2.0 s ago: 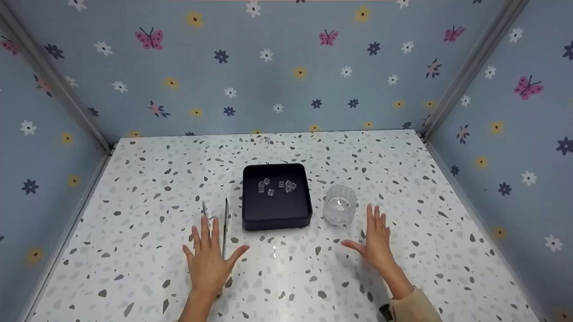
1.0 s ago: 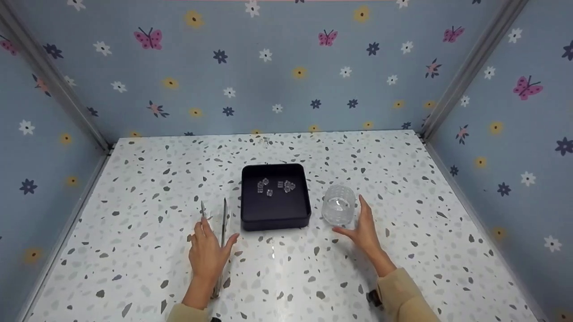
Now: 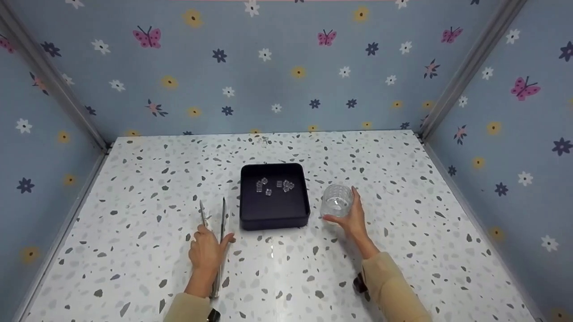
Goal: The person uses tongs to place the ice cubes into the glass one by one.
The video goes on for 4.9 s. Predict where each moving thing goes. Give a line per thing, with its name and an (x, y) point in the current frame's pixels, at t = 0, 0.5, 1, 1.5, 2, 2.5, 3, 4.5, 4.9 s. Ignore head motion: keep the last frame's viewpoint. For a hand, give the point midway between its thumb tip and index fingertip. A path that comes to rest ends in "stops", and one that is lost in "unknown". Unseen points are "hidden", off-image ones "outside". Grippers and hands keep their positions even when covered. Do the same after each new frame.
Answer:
metal tongs: (214, 240) (214, 239) (212, 238) (211, 233) (211, 224) (218, 217) (227, 213) (246, 202) (249, 199)
clear drinking glass: (337, 204) (337, 204) (337, 205) (336, 212) (335, 219) (331, 228) (326, 234) (313, 239) (313, 240)
left hand: (213, 229) (213, 229) (209, 230) (207, 226) (209, 213) (217, 205) (227, 200) (250, 190) (252, 189)
right hand: (332, 198) (330, 197) (331, 200) (331, 207) (329, 214) (325, 222) (320, 229) (307, 235) (307, 235)

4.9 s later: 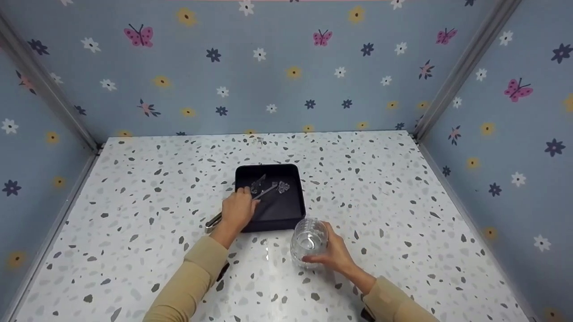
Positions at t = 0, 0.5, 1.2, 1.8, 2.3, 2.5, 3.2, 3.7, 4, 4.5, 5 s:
metal tongs: (244, 200) (245, 200) (245, 201) (244, 201) (243, 203) (243, 203) (241, 204) (248, 208) (252, 212) (260, 220) (267, 232)
clear ice cube: (264, 191) (264, 191) (265, 190) (267, 188) (266, 189) (266, 188) (269, 182) (283, 182) (288, 187) (300, 194) (310, 205)
left hand: (247, 190) (248, 191) (248, 194) (246, 195) (246, 196) (246, 196) (248, 194) (256, 196) (260, 199) (269, 208) (277, 218)

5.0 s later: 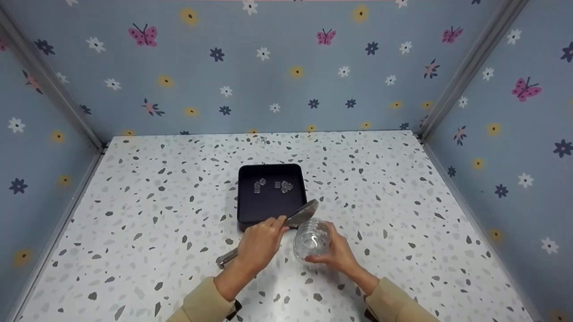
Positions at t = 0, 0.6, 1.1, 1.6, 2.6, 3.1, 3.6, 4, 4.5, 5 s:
metal tongs: (269, 232) (274, 235) (274, 234) (265, 228) (246, 214) (241, 208) stops
left hand: (279, 218) (285, 222) (284, 220) (273, 214) (253, 199) (246, 195) stops

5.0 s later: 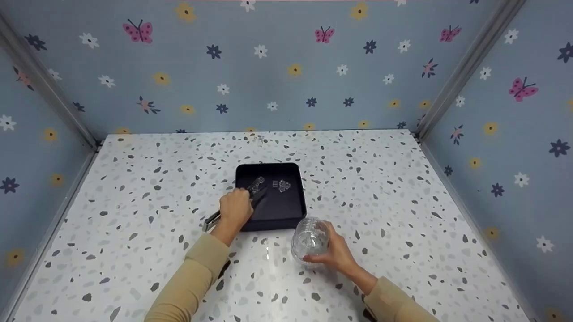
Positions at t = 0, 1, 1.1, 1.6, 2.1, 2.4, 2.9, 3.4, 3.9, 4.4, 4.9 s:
metal tongs: (237, 203) (237, 203) (237, 203) (236, 204) (239, 205) (245, 207) (253, 211) (259, 219) (265, 230) (271, 238) (274, 240)
clear ice cube: (255, 190) (257, 190) (258, 190) (260, 189) (267, 186) (278, 184) (288, 188) (298, 194) (309, 206) (316, 218) hidden
left hand: (240, 195) (239, 194) (239, 194) (240, 197) (245, 196) (251, 196) (260, 200) (268, 207) (276, 217) (283, 226) (286, 228)

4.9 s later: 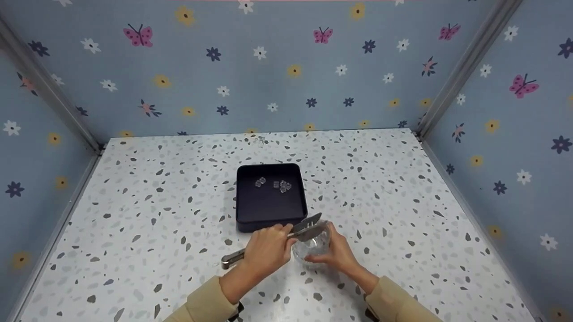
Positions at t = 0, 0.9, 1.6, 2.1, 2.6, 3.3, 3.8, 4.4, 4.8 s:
metal tongs: (275, 241) (266, 228) (259, 217) (258, 209) (258, 206) (259, 203) stops
left hand: (287, 228) (276, 214) (266, 203) (264, 198) stops

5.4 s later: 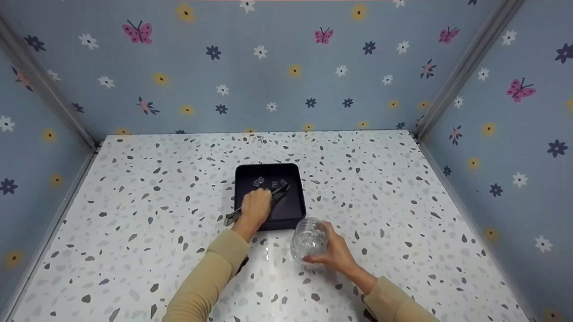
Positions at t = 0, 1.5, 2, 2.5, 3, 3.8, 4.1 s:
metal tongs: (259, 202) (256, 209) (259, 217) (262, 228) (268, 237) (270, 238) (265, 233)
clear ice cube: (282, 190) (288, 188) (296, 196) (305, 207) (312, 216) hidden hidden
left hand: (260, 194) (263, 199) (268, 206) (273, 216) (280, 227) (281, 225) (275, 219)

